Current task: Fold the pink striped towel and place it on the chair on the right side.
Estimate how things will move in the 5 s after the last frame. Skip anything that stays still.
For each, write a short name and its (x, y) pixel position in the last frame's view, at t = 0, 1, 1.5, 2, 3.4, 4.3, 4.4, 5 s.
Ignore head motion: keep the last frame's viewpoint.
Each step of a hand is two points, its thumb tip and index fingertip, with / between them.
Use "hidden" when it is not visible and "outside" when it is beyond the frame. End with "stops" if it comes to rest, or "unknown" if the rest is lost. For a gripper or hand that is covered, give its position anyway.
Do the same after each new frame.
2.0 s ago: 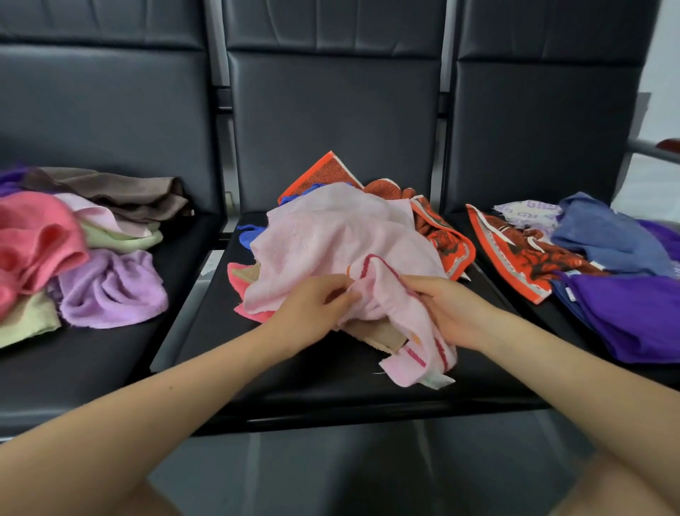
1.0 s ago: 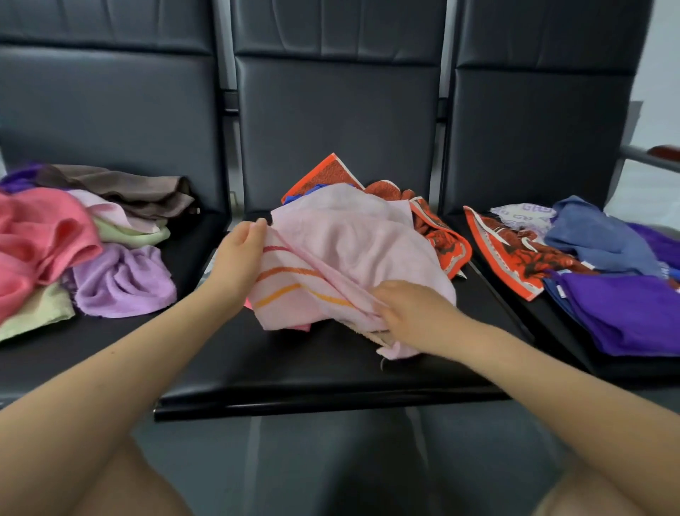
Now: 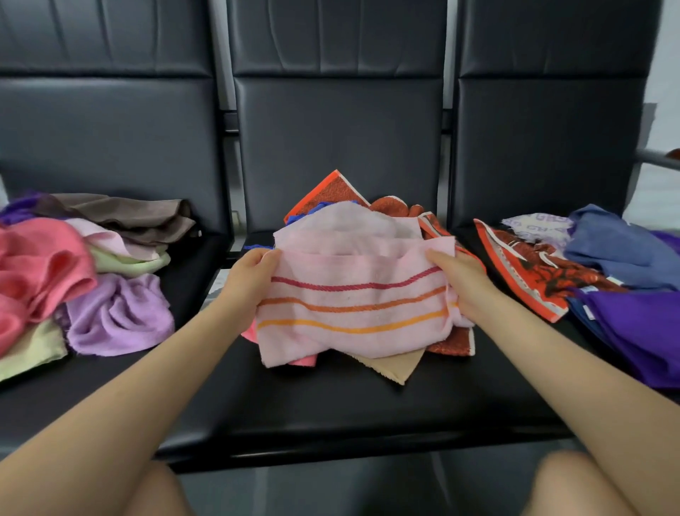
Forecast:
pink striped towel: (354, 285) (382, 295) (389, 348) (374, 316) (358, 319) (389, 241) (394, 227) (382, 318)
left hand: (275, 249)/(285, 257) (272, 242)/(277, 251) (300, 313)/(300, 328) (256, 242)/(259, 249) (284, 284)/(280, 290) (227, 110)/(246, 105) (217, 81)/(240, 69) (245, 147)/(256, 140)
right hand: (429, 250)/(425, 252) (472, 259)/(471, 264) (493, 315)/(479, 316) (458, 226)/(457, 225) (423, 238)/(428, 238) (558, 84)/(539, 92) (577, 55)/(556, 64) (524, 133)/(517, 137)

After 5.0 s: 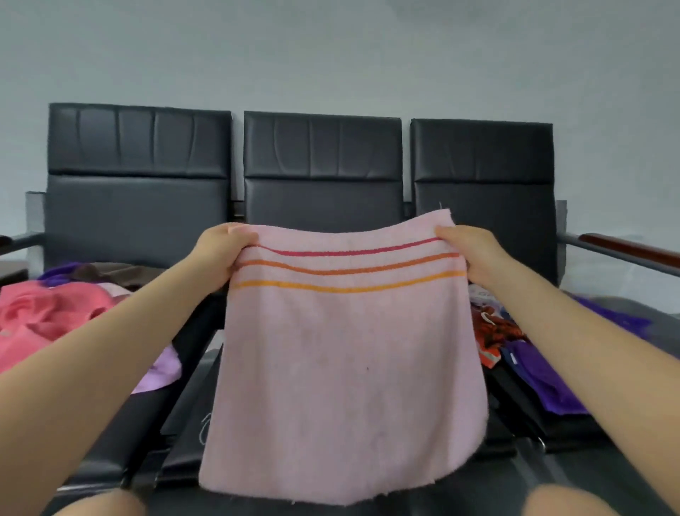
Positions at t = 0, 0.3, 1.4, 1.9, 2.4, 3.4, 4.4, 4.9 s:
pink striped towel: (345, 356) (342, 383) (346, 377) (338, 371) (336, 357) (346, 370) (338, 367) (336, 373)
left hand: (256, 239)/(263, 234) (262, 289)/(267, 285) (330, 360)/(332, 358) (338, 434)/(342, 423) (338, 394)/(333, 399) (275, 369)/(263, 392) (265, 324)/(256, 338) (267, 332)/(260, 337)
right hand: (433, 232)/(432, 234) (413, 293)/(418, 297) (386, 374)/(382, 372) (382, 448)/(373, 433) (362, 417)/(367, 402) (430, 370)/(426, 386) (401, 321)/(401, 325) (399, 333)/(408, 332)

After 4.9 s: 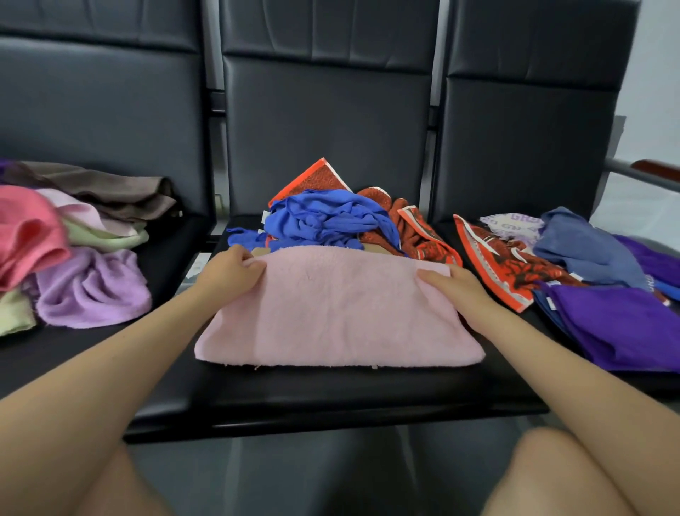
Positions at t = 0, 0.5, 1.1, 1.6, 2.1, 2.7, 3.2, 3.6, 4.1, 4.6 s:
pink striped towel: (340, 309) (343, 308) (384, 323) (348, 331) (363, 324) (328, 326) (337, 292) (460, 289) (621, 291) (616, 316)
left hand: (256, 258)/(249, 264) (261, 282)/(235, 284) (267, 286)/(285, 280) (302, 284)/(304, 301) (350, 286)/(351, 283) (274, 308)/(264, 303) (308, 248)/(301, 260) (432, 269)/(438, 284) (572, 278)/(569, 275) (512, 263)/(504, 273)
right hand: (419, 267)/(427, 265) (434, 291)/(434, 290) (494, 261)/(495, 266) (358, 291)/(346, 283) (407, 287)/(414, 294) (353, 304)/(363, 307) (360, 259)/(359, 253) (500, 261)/(482, 264) (675, 255)/(677, 253) (611, 239)/(612, 252)

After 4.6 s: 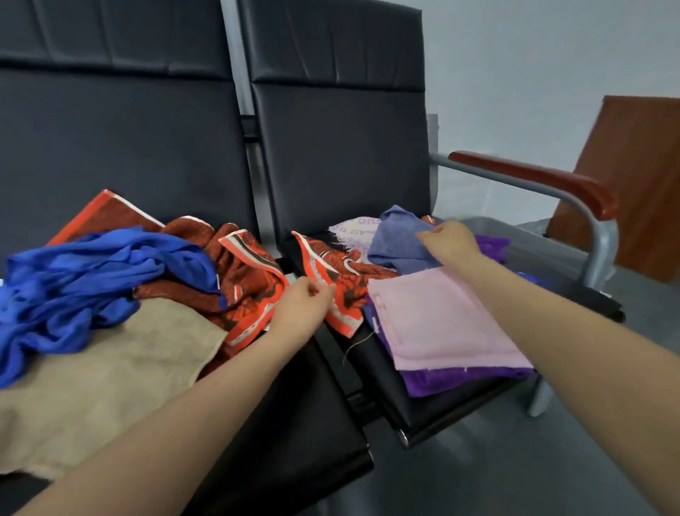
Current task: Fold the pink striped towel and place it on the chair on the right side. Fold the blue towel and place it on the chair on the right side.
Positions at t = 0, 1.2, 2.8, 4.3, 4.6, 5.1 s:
gray-blue towel: (402, 240) (250, 150) (164, 412) (39, 412) (42, 402) (40, 381)
left hand: (332, 282)/(326, 297) (167, 62)/(167, 68) outside outside outside outside
right hand: (425, 235)/(428, 248) outside (217, 226)/(207, 238) outside/(136, 487) (145, 485)/(157, 473) (216, 359)/(204, 362)

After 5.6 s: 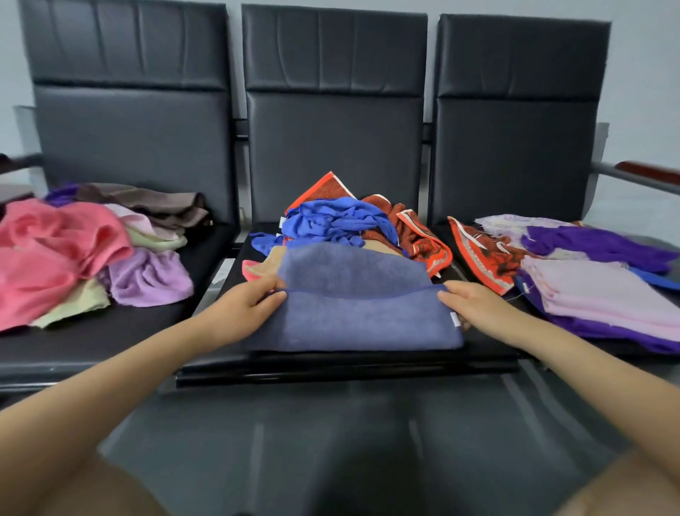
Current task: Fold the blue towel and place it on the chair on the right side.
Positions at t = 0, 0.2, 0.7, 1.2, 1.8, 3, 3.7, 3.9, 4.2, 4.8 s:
gray-blue towel: (356, 301) (353, 318) (353, 300) (354, 302) (374, 302) (339, 302) (327, 308) (335, 277) (388, 244) (579, 240)
left hand: (283, 295)/(285, 304) (280, 293)/(283, 298) (293, 267)/(292, 270) (291, 271)/(273, 260) (297, 292)/(301, 297) (313, 270)/(312, 277) (307, 289)/(297, 290) (319, 259)/(313, 264) (365, 249)/(367, 251) (524, 237)/(525, 228)
right hand: (438, 295)/(436, 308) (438, 289)/(443, 305) (426, 276)/(434, 283) (417, 280)/(421, 288) (450, 273)/(447, 271) (367, 289)/(376, 289) (339, 287)/(343, 289) (354, 253)/(360, 250) (415, 221)/(414, 224) (611, 229)/(615, 226)

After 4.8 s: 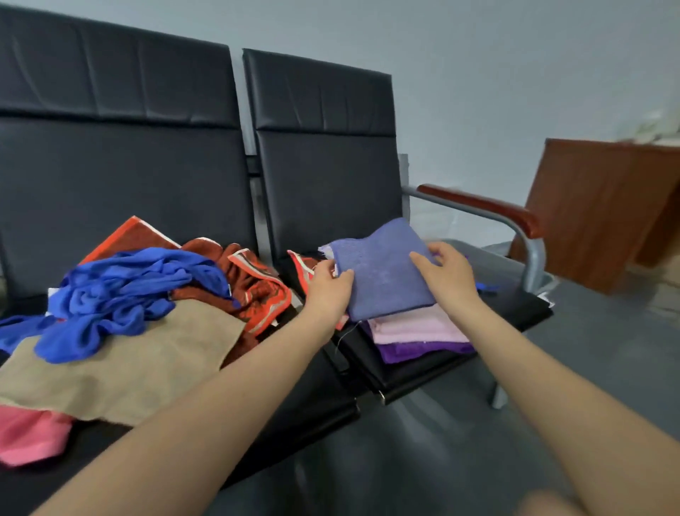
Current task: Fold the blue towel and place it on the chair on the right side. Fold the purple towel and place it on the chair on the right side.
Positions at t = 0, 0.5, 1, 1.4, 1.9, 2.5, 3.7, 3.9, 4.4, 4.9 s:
gray-blue towel: (382, 271) (417, 306) stops
purple towel: (410, 260) (410, 260) (401, 257) (398, 259) (356, 194) (174, 335) (92, 344) (80, 335) (118, 398) (163, 399)
left hand: (344, 271)/(344, 261) (383, 306)/(364, 298) (331, 287)/(318, 290) (331, 291)/(327, 294) (304, 243)/(315, 248) (118, 292)/(131, 297) outside outside outside (28, 294)/(25, 299)
right hand: (410, 253)/(414, 249) (438, 302)/(443, 293) (407, 256)/(421, 251) (413, 255)/(417, 268) (379, 157)/(370, 161) (193, 300)/(200, 317) (209, 228)/(196, 240) (219, 197)/(212, 218) (224, 197)/(211, 209) (236, 270)/(241, 266)

